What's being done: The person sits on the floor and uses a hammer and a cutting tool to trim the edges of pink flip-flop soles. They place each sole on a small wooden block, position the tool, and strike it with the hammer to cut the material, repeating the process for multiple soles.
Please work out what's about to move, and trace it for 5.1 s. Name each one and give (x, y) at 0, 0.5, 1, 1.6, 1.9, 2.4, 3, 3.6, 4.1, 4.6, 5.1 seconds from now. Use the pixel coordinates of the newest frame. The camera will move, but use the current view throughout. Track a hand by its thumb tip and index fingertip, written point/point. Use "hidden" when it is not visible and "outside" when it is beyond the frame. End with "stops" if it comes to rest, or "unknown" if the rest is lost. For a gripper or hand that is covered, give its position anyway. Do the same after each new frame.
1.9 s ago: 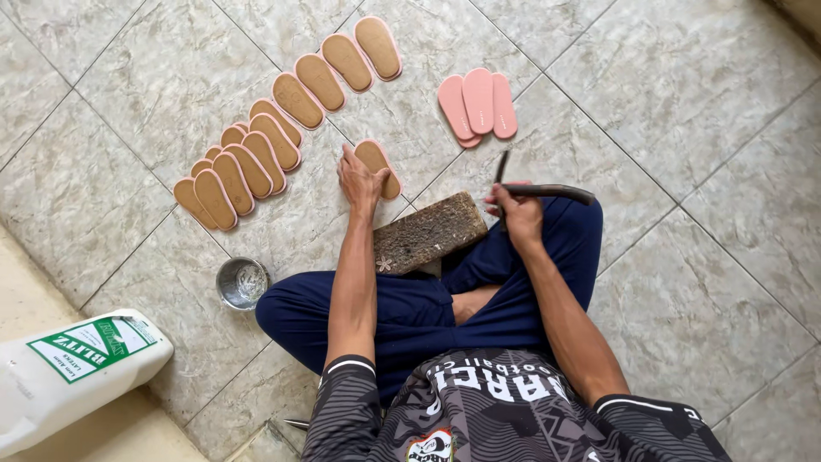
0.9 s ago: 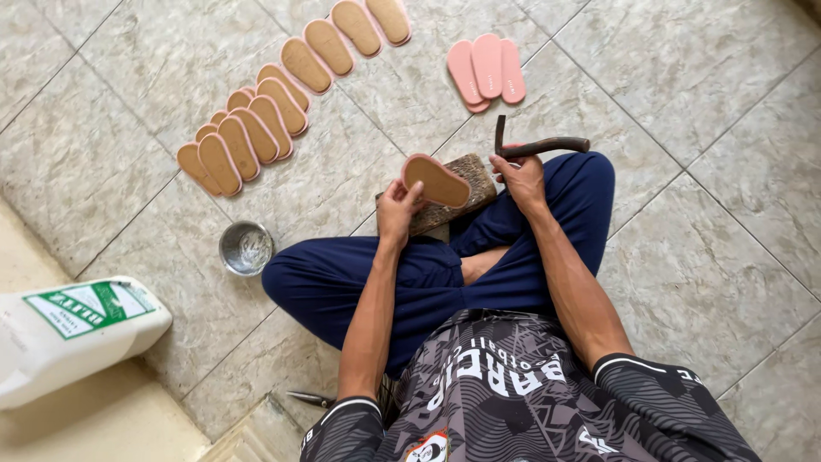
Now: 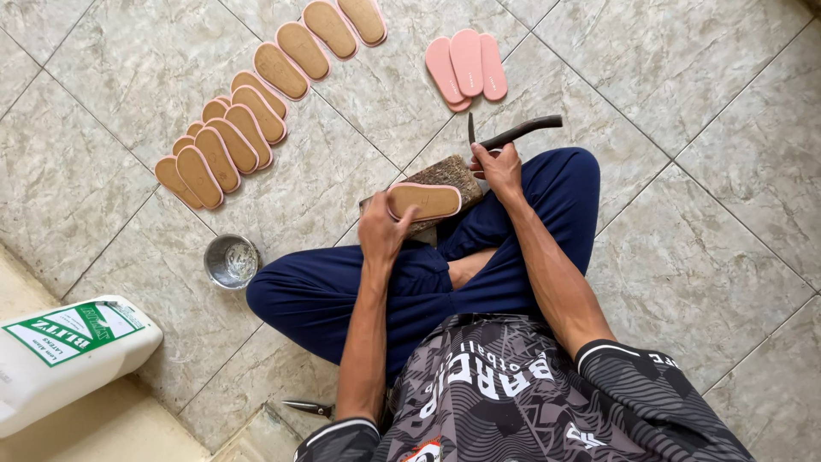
tan sole with pink edge: (425, 201) (434, 191) (436, 183) (440, 178) (445, 179) (447, 179) (445, 180) (441, 186) (440, 186) (446, 185) (447, 188)
dark curved hammer-like tool: (509, 135) (506, 138) (506, 147) (508, 134) (472, 116) (458, 115) (484, 128) (464, 138) (458, 130) (455, 125) (451, 136)
left hand: (417, 208)/(391, 196) (431, 184)/(417, 169) (430, 175)/(414, 172) (433, 169)/(429, 162) (439, 169)/(438, 161) (440, 171)/(435, 164) (436, 168)/(431, 158) (435, 171)/(431, 162) (432, 170)/(428, 165) stops
right hand: (473, 142)/(481, 147) (473, 148)/(480, 150) (465, 184)/(496, 157) (477, 150)/(491, 150) (460, 151)/(485, 141) (451, 162)/(476, 148) (468, 159)/(502, 125) (451, 176)/(482, 152) (448, 172)/(477, 140) (448, 166)/(473, 136) (451, 172)/(469, 130)

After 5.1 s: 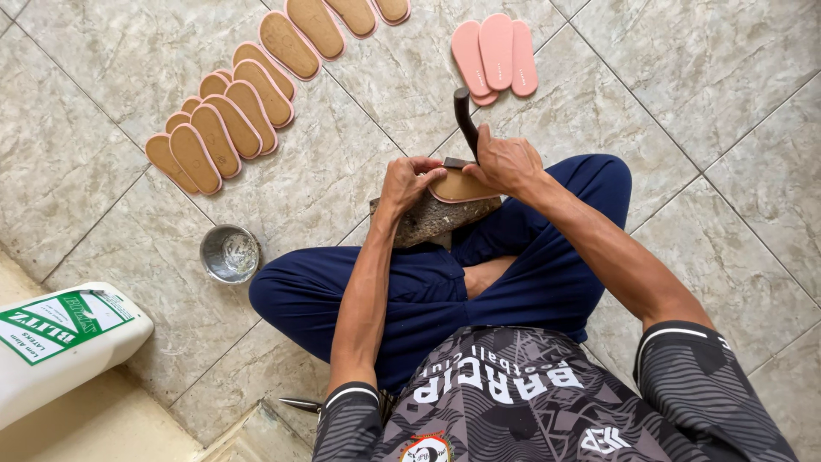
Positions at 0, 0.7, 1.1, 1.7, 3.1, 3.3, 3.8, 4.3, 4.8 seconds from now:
dark curved hammer-like tool: (470, 130) (465, 129) (507, 134) (480, 124) (466, 122) (463, 124) (509, 156) (469, 119) (482, 113)
right hand: (467, 168)/(490, 124) (465, 168)/(484, 121) (475, 171)/(512, 144) (465, 169)/(498, 128) (462, 163)/(485, 126) (464, 168)/(483, 133) (473, 188)/(507, 165) (465, 166)/(487, 117) (475, 156)/(496, 123)

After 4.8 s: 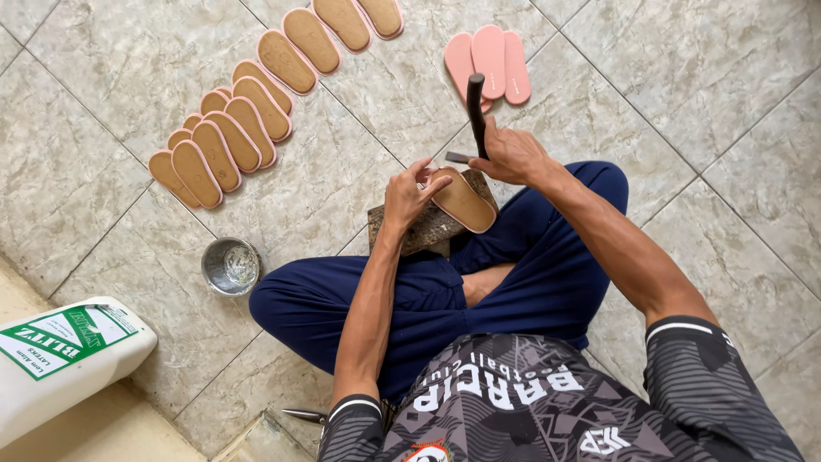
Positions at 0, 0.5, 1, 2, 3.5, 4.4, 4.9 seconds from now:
dark curved hammer-like tool: (477, 122) (454, 129) (526, 150) (472, 135) (476, 132) (477, 134) (485, 126)
left hand: (448, 180)/(429, 160) (444, 177)/(436, 173) (446, 178)/(440, 169) (453, 180)/(446, 174) (458, 177)/(449, 170) stops
right hand: (473, 164)/(492, 131) (465, 170)/(476, 134) (491, 174)/(527, 146) (477, 176)/(491, 130) (483, 170)/(497, 135) (485, 166)/(489, 125) (485, 171)/(503, 125)

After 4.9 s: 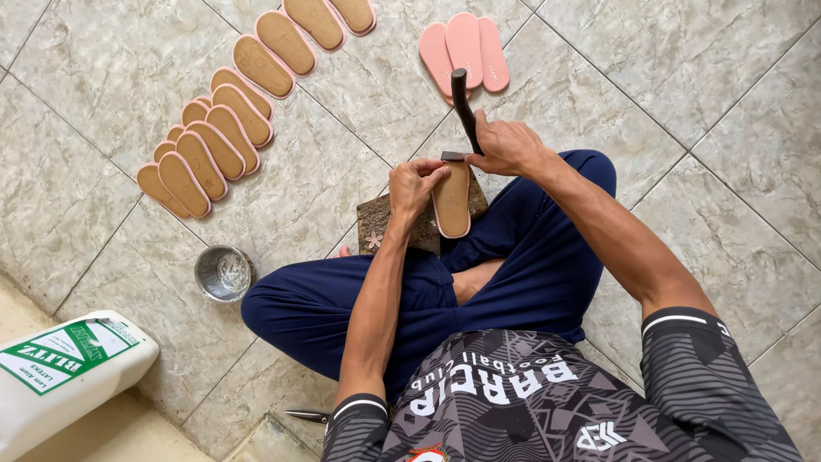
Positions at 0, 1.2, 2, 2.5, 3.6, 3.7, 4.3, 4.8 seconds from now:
dark curved hammer-like tool: (467, 117) (473, 115) (473, 112) (459, 124) (465, 117) (467, 114) (459, 122) (456, 132)
right hand: (470, 162)/(486, 114) (474, 149)/(488, 115) (475, 152)/(479, 110) (469, 155)/(474, 118) (473, 150)/(477, 112) (471, 148)/(479, 111) (473, 154)/(473, 119) (469, 158)/(475, 127)

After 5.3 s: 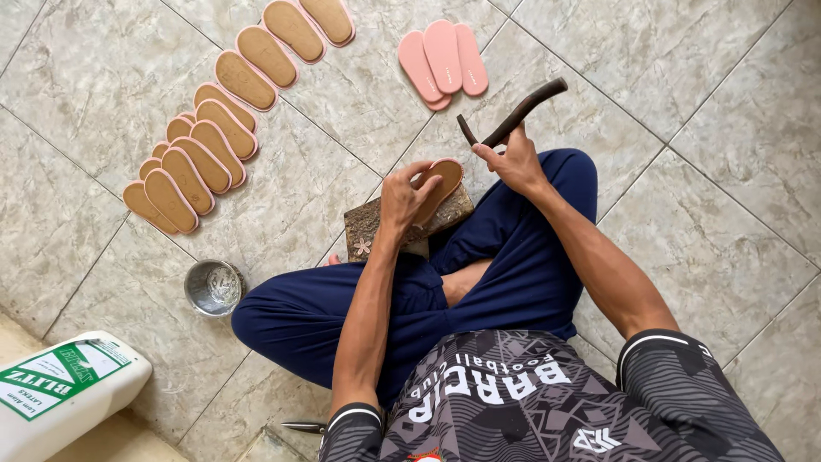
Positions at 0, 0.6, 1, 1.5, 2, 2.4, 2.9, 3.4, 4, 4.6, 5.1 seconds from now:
dark curved hammer-like tool: (512, 121) (455, 126) (455, 135) (449, 119) (444, 129) (432, 130) (447, 118) (442, 120) (462, 119) (455, 136) (437, 139)
left hand: (440, 176)/(431, 164) (431, 176)/(422, 169) (434, 175)/(425, 168) (431, 175)/(425, 165) (429, 173)/(423, 167) (425, 178)/(418, 171) (429, 180)/(421, 169) (429, 181)/(406, 161) (435, 180)/(422, 166) (430, 180)/(422, 172) (422, 177)/(417, 173)
right hand: (478, 147)/(509, 118) (455, 162)/(468, 122) (460, 161)/(465, 128) (454, 157)/(465, 114) (457, 162)/(460, 127) (448, 161)/(452, 125) (456, 151)/(467, 122) (452, 155)/(462, 121) (460, 155)/(474, 120) (457, 169)/(471, 137) (449, 174)/(456, 129)

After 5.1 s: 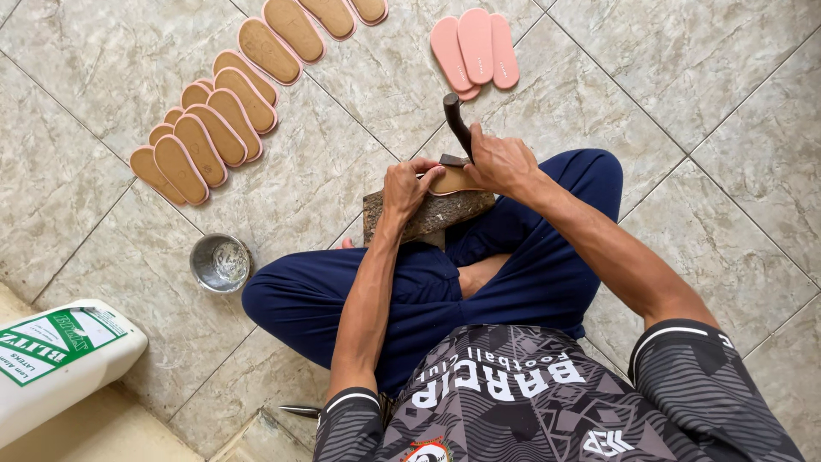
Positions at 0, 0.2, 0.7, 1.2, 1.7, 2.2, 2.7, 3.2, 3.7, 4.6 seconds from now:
dark curved hammer-like tool: (459, 130) (486, 125) (486, 123) (472, 131) (466, 129) (489, 120) (473, 126) (465, 121) (466, 116) (456, 122)
right hand: (468, 167)/(479, 122) (479, 160)/(501, 121) (477, 161)/(501, 128) (477, 162)/(490, 130) (474, 158)/(481, 120) (477, 159)/(500, 122) (476, 157)/(485, 121) (472, 159)/(483, 124) (470, 159)/(483, 120) (466, 156)/(476, 121)

